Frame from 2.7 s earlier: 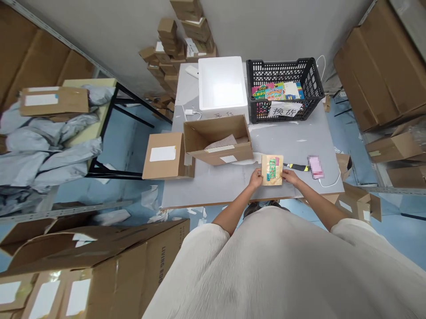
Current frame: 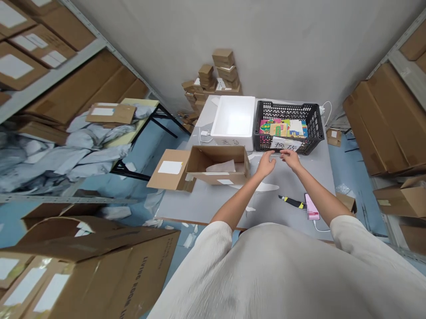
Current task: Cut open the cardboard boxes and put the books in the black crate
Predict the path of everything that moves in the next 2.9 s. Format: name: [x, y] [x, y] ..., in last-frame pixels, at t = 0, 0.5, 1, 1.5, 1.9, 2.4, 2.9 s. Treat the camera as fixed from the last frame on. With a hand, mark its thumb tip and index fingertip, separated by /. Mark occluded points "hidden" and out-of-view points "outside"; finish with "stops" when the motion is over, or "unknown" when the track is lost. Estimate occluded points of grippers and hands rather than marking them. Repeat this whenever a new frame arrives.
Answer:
open cardboard box: [218, 166] [218, 166] [224, 169] [227, 172] [259, 175] [342, 198] [390, 247]
left hand: [273, 160]/[276, 152] [234, 173]/[237, 161] unknown
right hand: [279, 155]/[279, 153] [252, 175]/[252, 164] [236, 182]/[244, 164] [245, 185]/[255, 167] [279, 194]/[293, 175] [361, 231]/[382, 218] [420, 267]/outside

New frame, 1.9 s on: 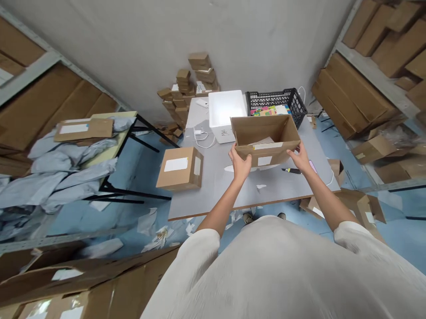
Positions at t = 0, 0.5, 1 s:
open cardboard box: [266, 141] [331, 143] [370, 171]
left hand: [250, 157]/[237, 142] [309, 154]/[302, 137] [342, 155]/[339, 137]
right hand: [286, 150]/[292, 135] [349, 160]/[359, 149] [390, 174]/[406, 172]

